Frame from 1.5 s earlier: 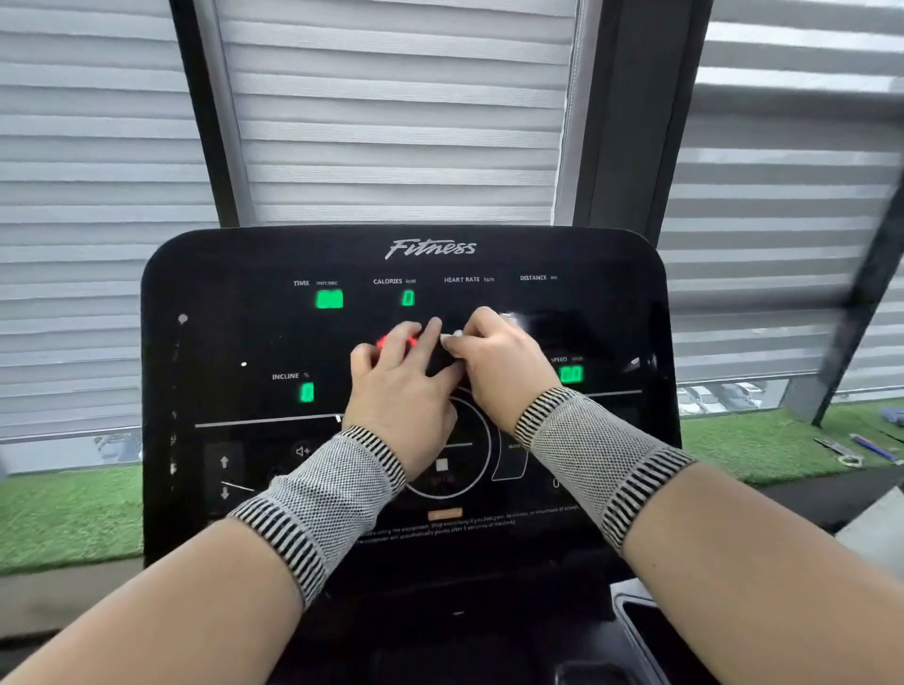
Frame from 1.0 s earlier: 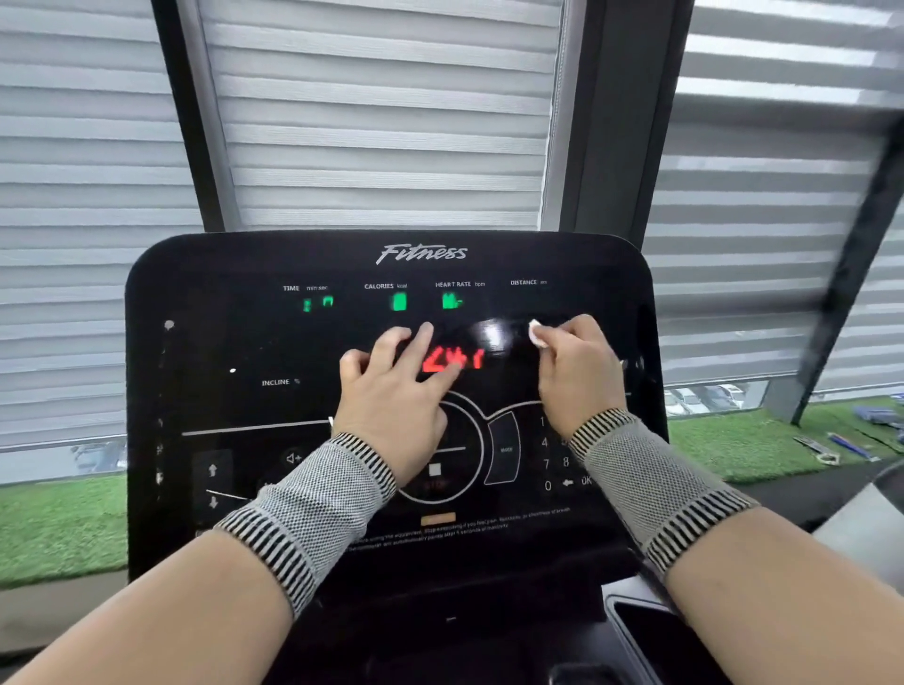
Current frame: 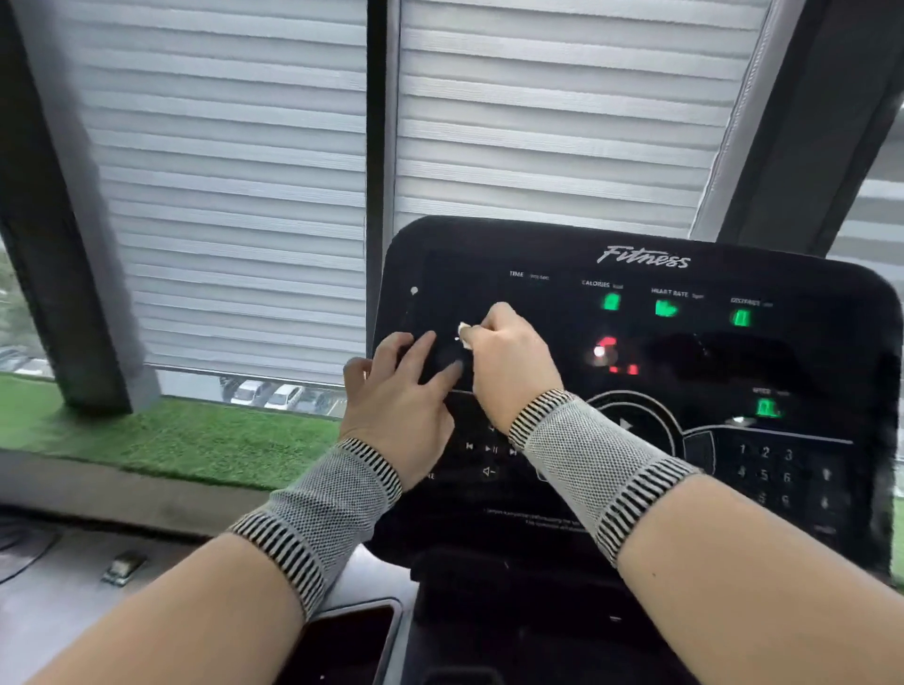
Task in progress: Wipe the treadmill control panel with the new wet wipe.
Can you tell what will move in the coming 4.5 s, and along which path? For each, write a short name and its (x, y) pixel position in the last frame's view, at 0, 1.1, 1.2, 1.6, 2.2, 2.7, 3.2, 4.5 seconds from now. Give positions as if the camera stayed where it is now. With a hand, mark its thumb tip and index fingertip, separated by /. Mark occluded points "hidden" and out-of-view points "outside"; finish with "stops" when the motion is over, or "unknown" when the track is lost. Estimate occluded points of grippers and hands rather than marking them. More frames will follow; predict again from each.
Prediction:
white wet wipe: (465, 333) (447, 347) (467, 335) (490, 327) (468, 335) (437, 300) (415, 285) (413, 304)
left hand: (436, 410)/(443, 374) (429, 417)/(443, 375) (430, 417)/(444, 371) (429, 419)/(446, 372) (431, 423)/(444, 376) (381, 363)/(368, 303) (372, 344)/(378, 292) (367, 344)/(379, 299)
right hand: (475, 342)/(466, 325) (464, 358)/(451, 340) (474, 348)/(461, 324) (495, 340)/(489, 315) (478, 343)/(464, 324) (447, 311)/(429, 289) (431, 309)/(411, 282) (425, 322)/(410, 296)

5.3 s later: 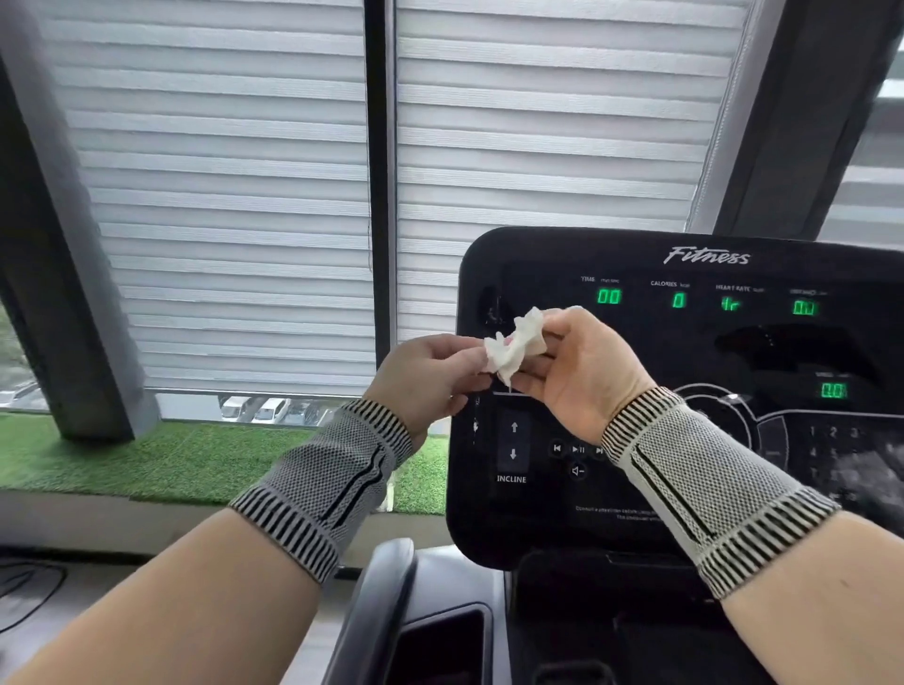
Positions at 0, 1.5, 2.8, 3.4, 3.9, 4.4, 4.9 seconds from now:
white wet wipe: (516, 346) (463, 374) (464, 407) (484, 352) (471, 365) (472, 370) (467, 411)
left hand: (485, 352)/(494, 354) (457, 389)/(446, 335) (454, 435)/(446, 368) (455, 434)/(446, 366) (454, 437)/(447, 368) (452, 439)/(447, 369) (429, 454)/(439, 383)
right hand: (526, 331)/(520, 330) (468, 379)/(477, 383) (483, 425)/(485, 422) (488, 340)/(488, 338) (478, 358)/(478, 370) (476, 362)/(480, 372) (471, 402)/(474, 408)

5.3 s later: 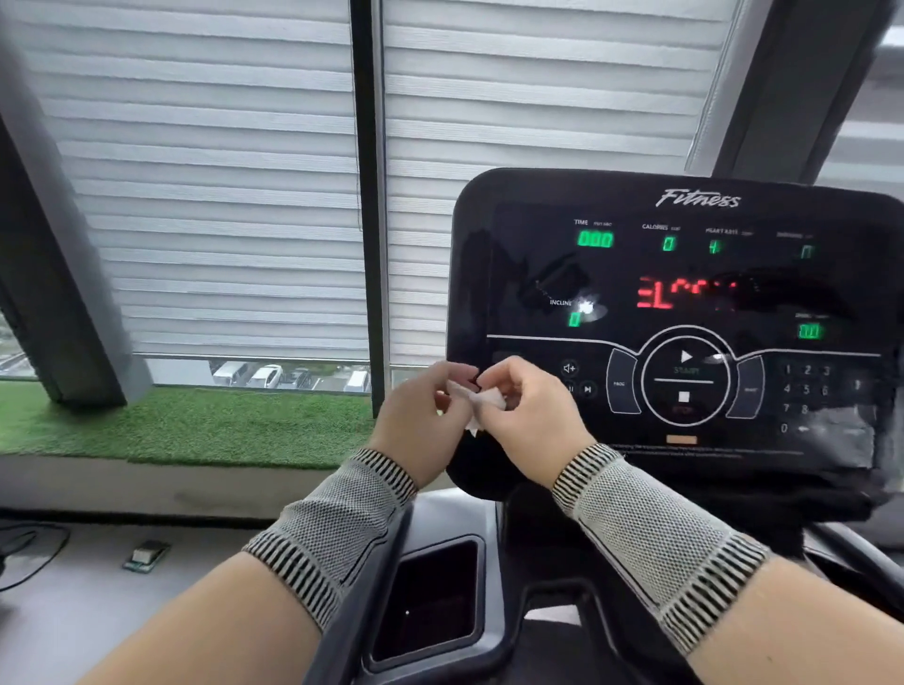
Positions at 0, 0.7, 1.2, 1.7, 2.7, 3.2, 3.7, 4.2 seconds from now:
white wet wipe: (476, 404) (699, 462) (811, 577) (746, 540) (682, 501) (709, 508) (702, 535) (728, 522)
left hand: (464, 392)/(482, 376) (677, 438)/(701, 446) (800, 523)/(808, 533) (686, 522)/(716, 524) (575, 459)/(590, 456) (627, 421)/(634, 432) (658, 459)/(660, 465) (629, 449)/(671, 455)
right hand: (468, 396)/(477, 388) (708, 457)/(717, 451) (804, 546)/(824, 560) (764, 519)/(783, 522) (763, 449)/(776, 469) (770, 424)/(725, 436) (778, 470)/(691, 484) (779, 474)/(762, 459)

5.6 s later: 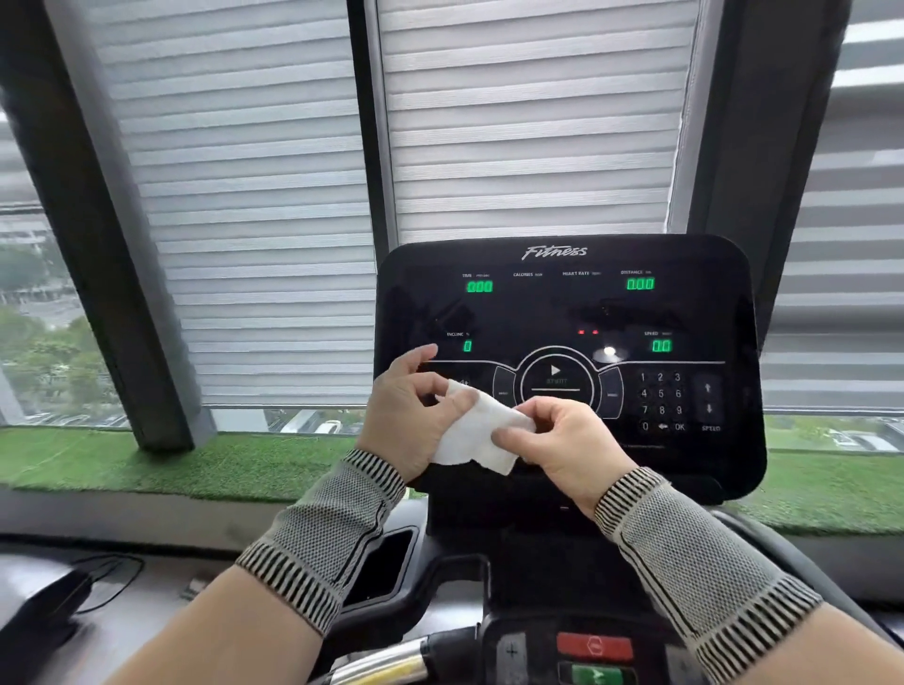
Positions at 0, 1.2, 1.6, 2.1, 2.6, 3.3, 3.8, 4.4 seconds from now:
white wet wipe: (479, 431) (438, 315) (380, 304) (399, 246) (485, 240) (643, 239) (715, 241) (733, 321)
left hand: (472, 391)/(463, 409) (407, 313)/(410, 303) (362, 324)/(371, 300) (388, 293)/(393, 253) (479, 281)/(489, 248) (639, 278)/(651, 240) (715, 280)/(723, 246) (728, 368)/(719, 342)
right hand: (489, 435)/(502, 432) (438, 303)/(440, 306) (387, 314)/(385, 319) (403, 250)/(409, 247) (488, 243)/(490, 243) (649, 244)/(644, 242) (720, 248)/(708, 247) (740, 331)/(732, 329)

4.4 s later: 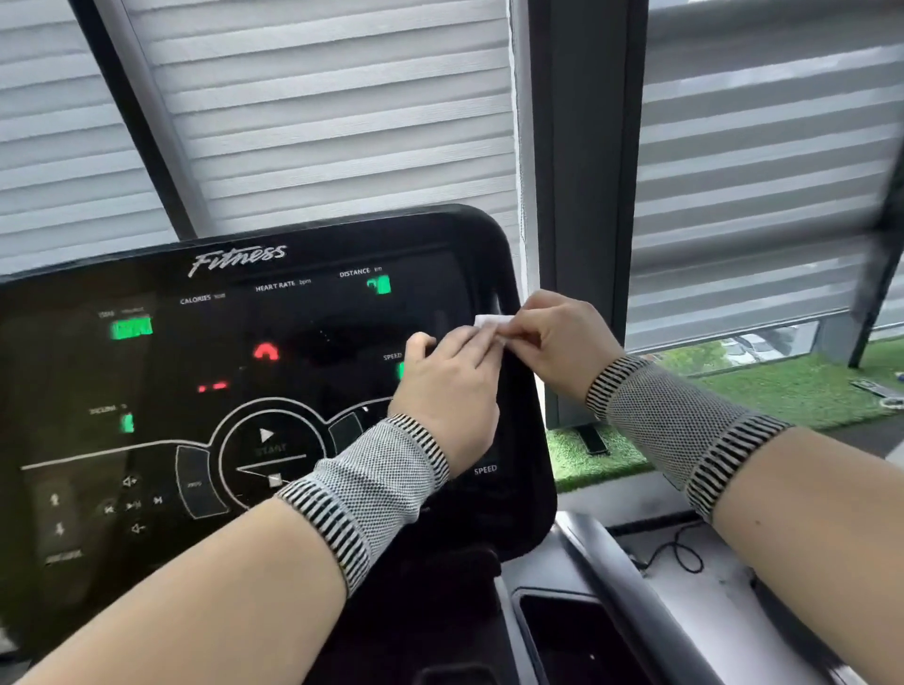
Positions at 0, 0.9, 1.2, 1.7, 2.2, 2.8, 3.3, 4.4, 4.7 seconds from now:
white wet wipe: (492, 323) (498, 524) (431, 530) (219, 586) outside outside outside (40, 350) (48, 312)
left hand: (484, 396)/(485, 352) (498, 584)/(502, 562) (433, 590)/(443, 564) (196, 647)/(234, 591) outside/(12, 640) outside outside/(12, 315) (32, 422)/(45, 348) (35, 380)/(56, 311)
right hand: (502, 336)/(495, 332) (515, 539)/(504, 543) (468, 540)/(432, 539) (241, 581)/(224, 583) (22, 645)/(20, 634) outside (25, 330)/(33, 320) (94, 376)/(73, 361) (90, 333)/(77, 320)

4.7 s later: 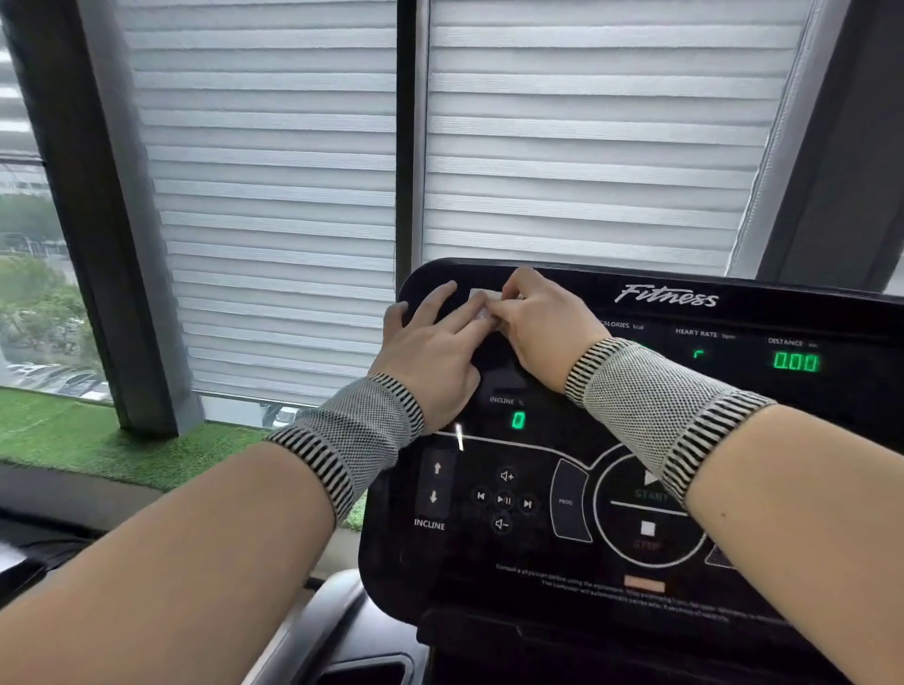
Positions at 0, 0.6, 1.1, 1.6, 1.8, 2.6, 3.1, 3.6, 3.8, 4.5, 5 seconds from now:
white wet wipe: (486, 299) (489, 402) (527, 368) (563, 314) (567, 339) (578, 411) (606, 320) (618, 396) (623, 428) (658, 339) (707, 357)
left hand: (468, 357)/(497, 301) (471, 474)/(497, 407) (515, 431)/(542, 365) (543, 368)/(578, 310) (548, 398)/(581, 339) (567, 478)/(595, 409) (587, 374)/(624, 315) (598, 459)/(635, 393) (609, 500)/(640, 429) (640, 395)/(678, 336) (684, 414)/(726, 356)
right hand: (501, 326)/(490, 311) (509, 426)/(495, 413) (555, 398)/(543, 389) (585, 340)/(571, 329) (588, 362)/(575, 354) (608, 442)/(590, 427) (629, 341)/(611, 332) (643, 430)/(633, 415) (653, 466)/(640, 451) (677, 368)/(663, 357) (729, 383)/(710, 371)

